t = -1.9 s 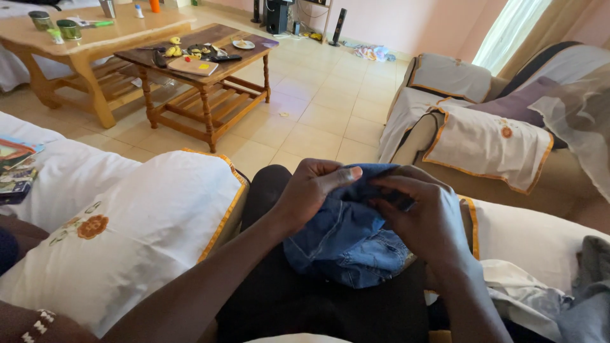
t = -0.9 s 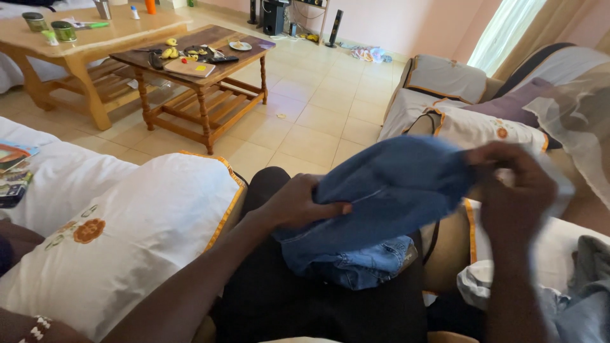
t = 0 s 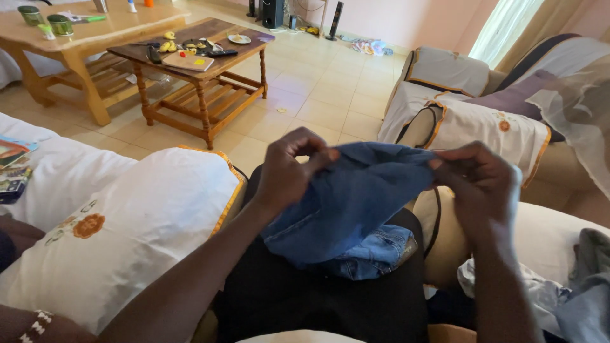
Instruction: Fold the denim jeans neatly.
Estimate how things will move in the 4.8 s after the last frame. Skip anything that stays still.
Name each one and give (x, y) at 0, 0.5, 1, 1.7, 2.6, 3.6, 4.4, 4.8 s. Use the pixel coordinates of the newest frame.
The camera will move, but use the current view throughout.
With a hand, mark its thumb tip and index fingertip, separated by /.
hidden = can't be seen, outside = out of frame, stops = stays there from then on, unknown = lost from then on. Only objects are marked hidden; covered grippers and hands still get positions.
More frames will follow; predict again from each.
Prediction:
blue denim jeans: (345, 212) (344, 229) (339, 237) (359, 215) (339, 218) (334, 253) (343, 240) (336, 236)
left hand: (336, 153)/(327, 155) (360, 175)/(342, 184) (358, 168)/(348, 176) (326, 197)/(366, 166) (343, 148)/(348, 146) (390, 222)/(389, 171) (350, 197)/(356, 187) (350, 184)/(376, 151)
right hand: (430, 165)/(437, 156) (404, 187)/(387, 189) (372, 218)/(380, 207) (436, 156)/(429, 163) (375, 201)/(370, 197) (375, 190)/(374, 202) (389, 186)/(381, 165) (367, 212)/(355, 177)

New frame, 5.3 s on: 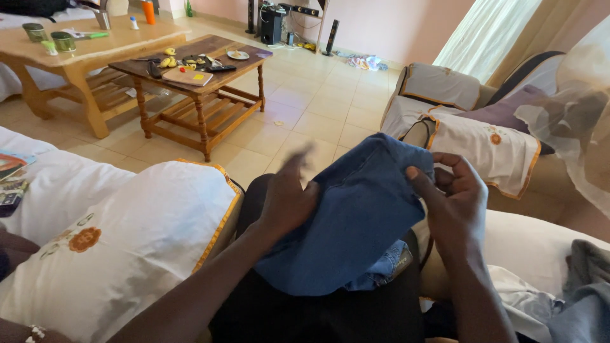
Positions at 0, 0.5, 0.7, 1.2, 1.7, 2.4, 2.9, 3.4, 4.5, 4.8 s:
blue denim jeans: (348, 219) (340, 246) (340, 240) (323, 249) (327, 248) (333, 250) (334, 253) (330, 251) (343, 244) (342, 244)
left hand: (314, 182)/(311, 150) (358, 222)/(364, 174) (356, 224)/(354, 180) (333, 162)/(339, 166) (330, 159)/(330, 157) (347, 181)/(353, 163) (343, 174)/(356, 152) (336, 175)/(339, 156) (330, 175)/(364, 167) (326, 174)/(358, 167)
right hand: (408, 173)/(421, 157) (418, 164)/(425, 156) (420, 161)/(431, 144) (356, 219)/(347, 217) (367, 243)/(366, 228) (371, 243)/(387, 237) (365, 213)/(359, 222) (353, 222)/(367, 196) (403, 201)/(406, 175) (402, 197)/(408, 177)

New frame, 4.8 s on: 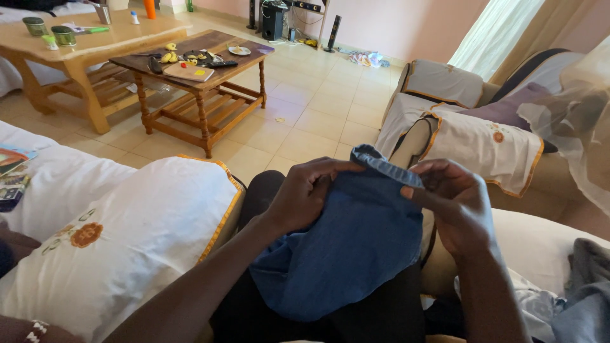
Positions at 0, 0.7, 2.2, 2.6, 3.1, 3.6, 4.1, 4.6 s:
blue denim jeans: (345, 240) (344, 233) (342, 222) (350, 225) (333, 250) (364, 217) (337, 241) (379, 217)
left hand: (330, 168)/(363, 162) (345, 194)/(358, 167) (332, 177)/(333, 154) (345, 176)/(346, 167) (364, 192)/(374, 182) (333, 212)/(322, 209) (355, 185)/(334, 207) (320, 182)/(318, 188)
right hand: (406, 193)/(413, 172) (423, 179)/(424, 185) (413, 182)/(430, 177) (425, 170)/(448, 165) (356, 212)/(364, 170) (472, 159)/(494, 156) (352, 216)/(360, 193) (477, 162)/(486, 149)

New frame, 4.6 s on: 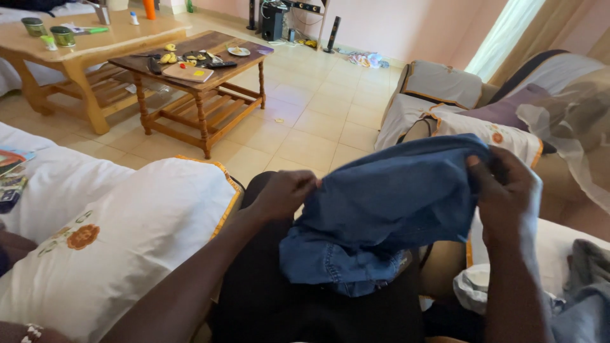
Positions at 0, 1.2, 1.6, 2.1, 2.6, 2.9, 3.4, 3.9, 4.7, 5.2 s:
blue denim jeans: (376, 217) (335, 228) (348, 235) (356, 220) (374, 215) (376, 218) (371, 226) (369, 227) (353, 226) (350, 234)
left hand: (318, 183)/(316, 188) (357, 194)/(334, 180) (343, 223)/(352, 164) (329, 141)/(335, 144) (343, 225)/(358, 182) (362, 234)/(369, 209) (333, 202)/(343, 204) (389, 200)/(363, 212) (351, 184)/(358, 154) (372, 184)/(362, 179)
right hand: (473, 162)/(482, 149) (404, 201)/(451, 126) (376, 193)/(379, 192) (393, 216)/(414, 146) (414, 157)/(418, 168) (430, 152)/(427, 161) (431, 185)/(443, 159) (410, 177)/(432, 146) (378, 196)/(383, 198) (382, 185)/(395, 198)

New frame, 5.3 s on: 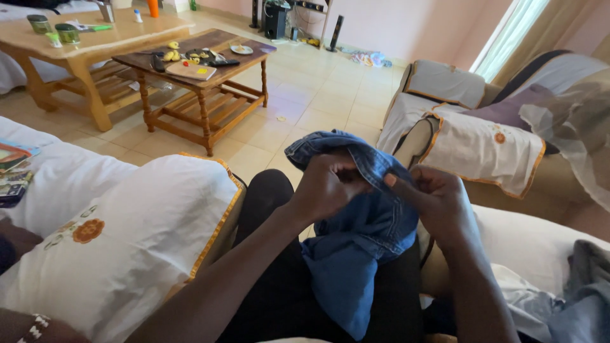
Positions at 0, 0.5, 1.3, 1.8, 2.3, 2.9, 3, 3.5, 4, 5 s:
left hand: (380, 187)/(375, 181) (369, 182)/(373, 177) (341, 166)/(342, 162) (360, 180)/(345, 159) (358, 178)/(345, 169) (365, 197)/(349, 210) (361, 198)/(344, 205) (345, 213)/(328, 205) (328, 209)/(326, 195) (349, 173)/(340, 162)
right hand: (389, 180)/(404, 195) (379, 181)/(391, 204) (381, 186)/(390, 213) (375, 192)/(393, 214) (380, 191)/(387, 209) (377, 193)/(374, 183) (375, 192)/(374, 186) (378, 190)/(374, 184) (400, 184)/(395, 173) (398, 187)/(391, 177)

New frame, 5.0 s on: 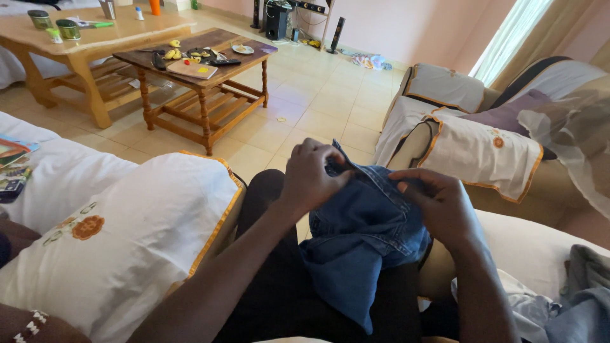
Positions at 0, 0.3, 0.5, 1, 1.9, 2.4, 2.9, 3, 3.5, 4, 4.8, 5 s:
blue denim jeans: (362, 236) (360, 237) (359, 233) (357, 235) (353, 232) (353, 238) (356, 241) (358, 242) (356, 246) (357, 246) (368, 252) (366, 253)
left hand: (350, 175)/(341, 164) (373, 187)/(369, 169) (365, 171)/(364, 161) (365, 175)/(361, 169) (338, 158)/(337, 158) (349, 173)/(350, 169) (360, 179)/(357, 180) (360, 182)/(359, 180) (345, 179)/(341, 181) (340, 171)/(347, 174) (370, 194)/(364, 180) (366, 194)/(362, 178)
right hand: (399, 190)/(392, 180) (392, 186)/(386, 180) (390, 182)/(386, 173) (388, 183)/(385, 173) (376, 188)/(371, 181) (360, 197)/(381, 170) (369, 196)/(374, 174) (363, 193)/(372, 185) (368, 200)/(377, 196) (375, 226)/(380, 216) (383, 193)/(381, 182) (378, 197)/(377, 188)

